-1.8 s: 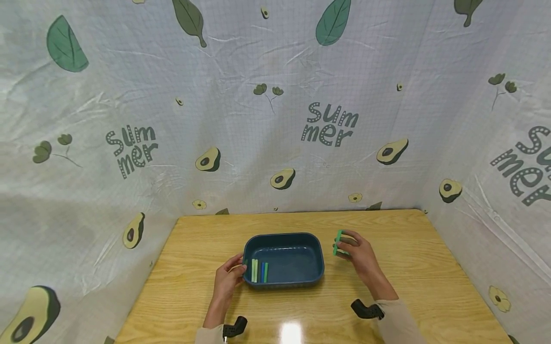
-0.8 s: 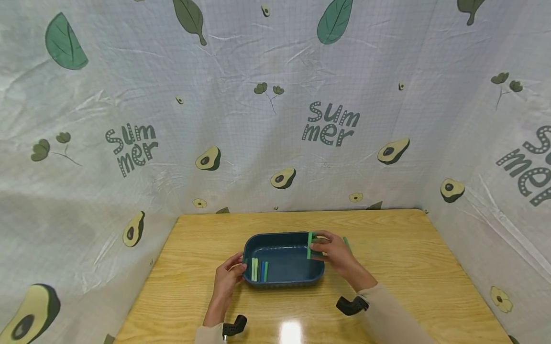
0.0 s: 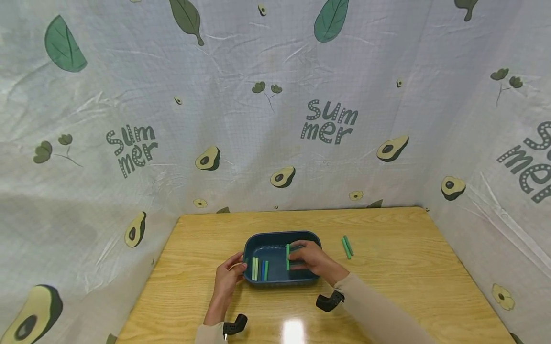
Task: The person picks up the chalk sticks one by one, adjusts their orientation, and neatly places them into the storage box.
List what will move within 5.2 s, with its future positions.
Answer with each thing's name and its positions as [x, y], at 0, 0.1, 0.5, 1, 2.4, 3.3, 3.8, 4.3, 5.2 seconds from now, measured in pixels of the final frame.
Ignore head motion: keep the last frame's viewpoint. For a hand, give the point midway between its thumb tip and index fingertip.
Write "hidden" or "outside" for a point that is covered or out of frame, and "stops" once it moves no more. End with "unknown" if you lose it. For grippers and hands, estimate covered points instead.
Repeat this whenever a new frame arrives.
green chalk stick: [288, 257] [286, 258] [280, 262] [277, 267] [270, 270] stops
right hand: [285, 250] [283, 252] [277, 256] [274, 262] [306, 240] [344, 230] [351, 234] [353, 237] [350, 243]

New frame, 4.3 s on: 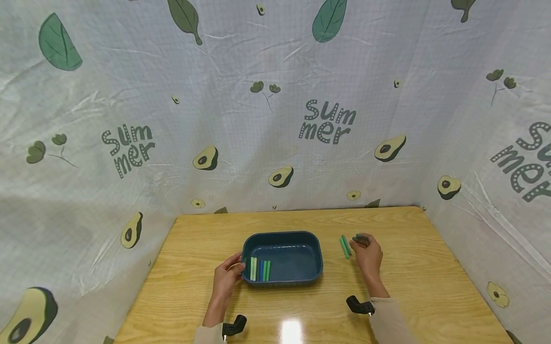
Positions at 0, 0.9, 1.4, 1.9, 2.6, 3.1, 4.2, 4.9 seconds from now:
right hand: [350, 238] [348, 243] [346, 244] [343, 245] [346, 243] [349, 241] [350, 238] [340, 233]

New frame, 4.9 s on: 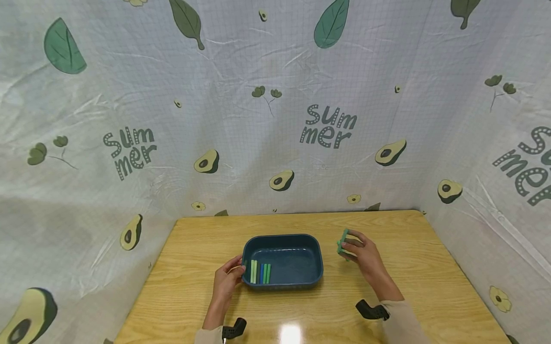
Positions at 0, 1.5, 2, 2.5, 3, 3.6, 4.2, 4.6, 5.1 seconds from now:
dark green chalk stick: [343, 241] [297, 250] [286, 257] [283, 265] [280, 269] [271, 274] stops
right hand: [341, 237] [296, 246] [284, 253] [280, 261] [277, 266] [280, 258] [299, 247] [310, 243] [326, 241]

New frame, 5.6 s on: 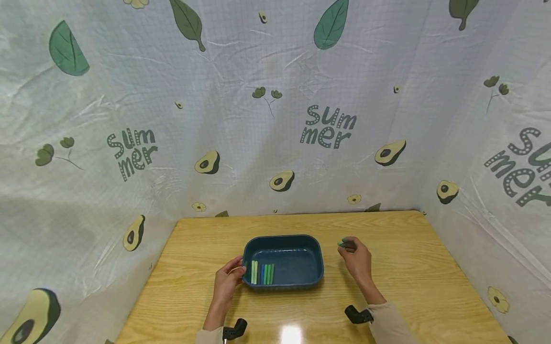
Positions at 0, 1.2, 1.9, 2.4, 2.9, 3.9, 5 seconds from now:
light green chalk stick: [344, 249] [344, 249] [344, 245] [346, 244] [346, 240] [337, 239] [310, 243]
right hand: [337, 243] [344, 246] [342, 246] [344, 244] [344, 241] [335, 237] [308, 239]

